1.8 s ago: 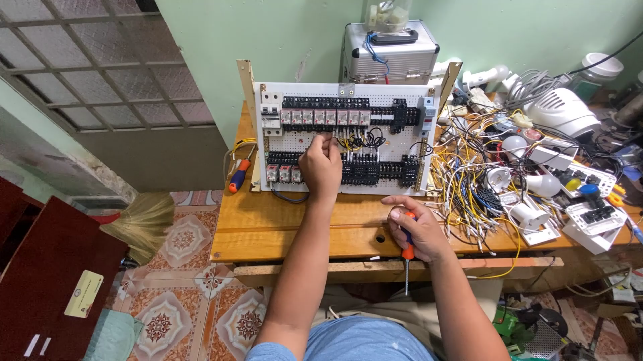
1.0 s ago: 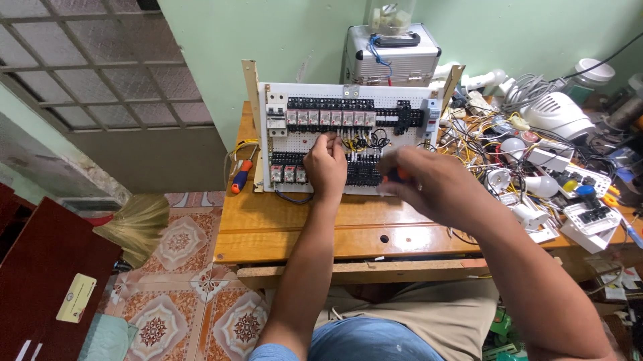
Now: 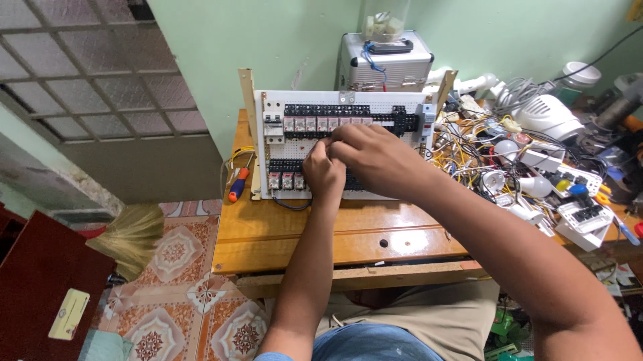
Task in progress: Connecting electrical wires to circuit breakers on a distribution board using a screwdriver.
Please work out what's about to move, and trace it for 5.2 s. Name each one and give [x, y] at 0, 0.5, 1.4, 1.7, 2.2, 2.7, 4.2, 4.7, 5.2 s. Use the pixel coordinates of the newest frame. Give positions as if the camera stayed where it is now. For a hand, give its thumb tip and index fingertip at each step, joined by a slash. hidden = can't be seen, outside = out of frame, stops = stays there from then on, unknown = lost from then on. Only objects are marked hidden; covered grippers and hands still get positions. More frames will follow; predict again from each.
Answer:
orange and blue screwdriver: hidden hidden hidden hidden [395, 178] [406, 212] [405, 217] stops
left hand: [332, 148]/[335, 144] [334, 147]/[333, 147] [330, 151]/[334, 146] [337, 150]/[334, 147] [333, 155]/[332, 144] [340, 163]/[337, 153] [346, 168]/[342, 165] [339, 165]/[334, 154] [344, 161]/[334, 149]
right hand: [342, 155]/[335, 152] [341, 148]/[345, 138] [348, 141]/[346, 142] [329, 147]/[339, 144] [407, 174]/[406, 174] [423, 203]/[422, 208] [421, 206]/[419, 209] stops

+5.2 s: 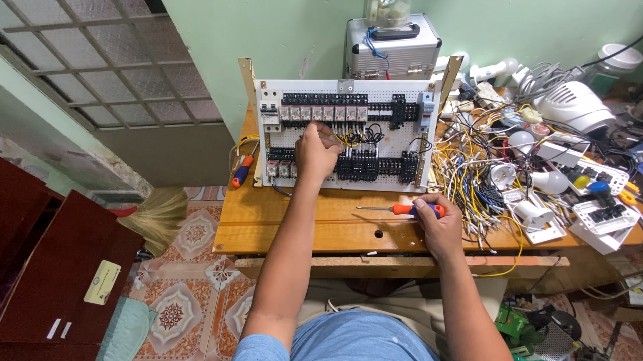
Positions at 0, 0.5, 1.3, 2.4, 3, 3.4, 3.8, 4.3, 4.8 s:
orange and blue screwdriver: [401, 209] [400, 209] [374, 186] [372, 179] [373, 180] [371, 182] [377, 182] stops
right hand: [416, 200]/[417, 203] [416, 199]/[416, 202] [383, 189]/[387, 183] [376, 187]/[382, 180] [378, 186]/[383, 180] [378, 186]/[384, 181] [384, 187]/[390, 182] [386, 188]/[391, 184] [387, 189]/[394, 186]

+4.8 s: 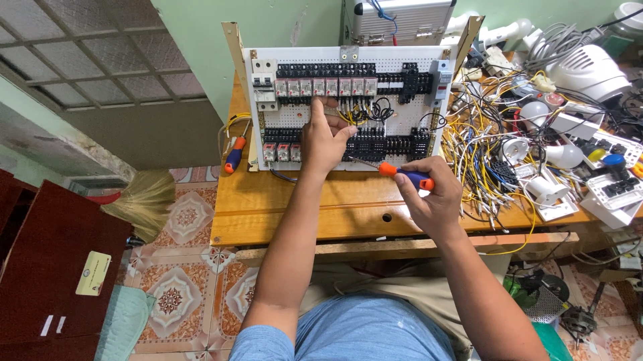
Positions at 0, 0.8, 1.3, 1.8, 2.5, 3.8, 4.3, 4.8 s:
orange and blue screwdriver: [389, 169] [393, 176] [387, 165] [359, 158] hidden [408, 184] [406, 196] [402, 197]
left hand: [351, 130]/[334, 106] [344, 127]/[334, 107] [344, 127]/[332, 108] [345, 126]/[333, 107] [347, 127]/[332, 106] [335, 113]/[322, 106] [330, 113]/[324, 106] [340, 122]/[331, 109]
right hand: [399, 173]/[405, 170] [403, 178]/[409, 175] [389, 174]/[397, 167] [362, 171]/[361, 165] [348, 173]/[335, 139] [430, 172]/[429, 180] [431, 181]/[427, 188] [423, 181]/[422, 187]

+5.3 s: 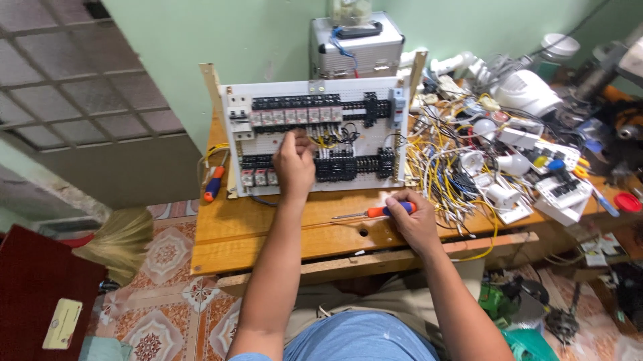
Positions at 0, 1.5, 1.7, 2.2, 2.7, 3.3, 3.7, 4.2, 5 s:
orange and blue screwdriver: [376, 212] [374, 219] [389, 217] [389, 218] [393, 219] [391, 216] [376, 219] [373, 219] [407, 217]
short black wire with white ends: hidden hidden hidden hidden hidden hidden [479, 140] [463, 133] [366, 205]
left hand: [310, 146]/[304, 135] [441, 130]/[441, 133] [436, 142]/[439, 147] [435, 152]/[437, 152] [455, 174]/[459, 185] [461, 158]/[463, 160] [471, 137]/[481, 140] [458, 127]/[466, 128] [349, 204]/[348, 204]
right hand: [389, 197]/[390, 201] [373, 217]/[381, 215] [375, 215]/[384, 216] [376, 219]/[386, 223] [379, 214]/[386, 221] [379, 214]/[387, 216] [376, 213]/[381, 212] [380, 213]/[385, 206] [379, 209]/[382, 202]

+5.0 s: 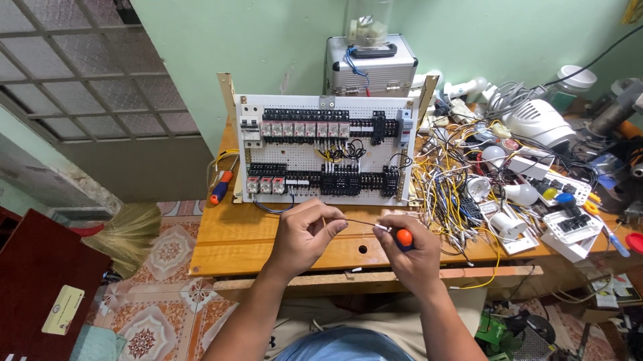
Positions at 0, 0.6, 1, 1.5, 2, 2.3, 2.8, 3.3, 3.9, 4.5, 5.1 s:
orange and blue screwdriver: [403, 239] [418, 233] [374, 253] [392, 248] [393, 239] [393, 237] [378, 238] [378, 231] [383, 251] stops
short black wire with white ends: [362, 223] [362, 215] [347, 221] [357, 241] [353, 236] [353, 236] [347, 227] [342, 217] [314, 151] [313, 160] [305, 149]
left hand: [345, 220]/[344, 220] [336, 233]/[339, 227] [349, 232]/[344, 222] [358, 247]/[357, 246] [356, 238]/[359, 240] [356, 237]/[359, 238] [343, 227]/[345, 225] [332, 211]/[336, 214] [304, 154]/[305, 154] [304, 159]/[306, 162] [311, 158]/[310, 157]
right hand: [375, 227]/[379, 221] [396, 214]/[397, 216] [360, 251]/[363, 244] [363, 242]/[362, 244] [363, 231]/[364, 222] [363, 229]/[364, 222] [354, 230]/[356, 221] [352, 226]/[352, 218] [365, 223]/[365, 216] stops

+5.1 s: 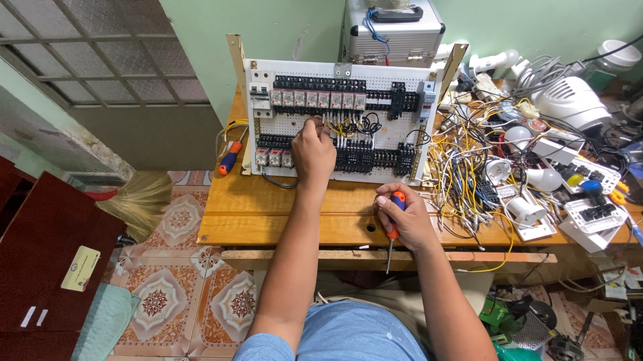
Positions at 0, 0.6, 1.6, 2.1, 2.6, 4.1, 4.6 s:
right hand: [379, 200]/[379, 192] [379, 202]/[379, 194] [380, 202]/[380, 194] [380, 200]/[378, 190] [381, 205]/[377, 195] [314, 130]/[312, 117] [316, 124]/[316, 129]

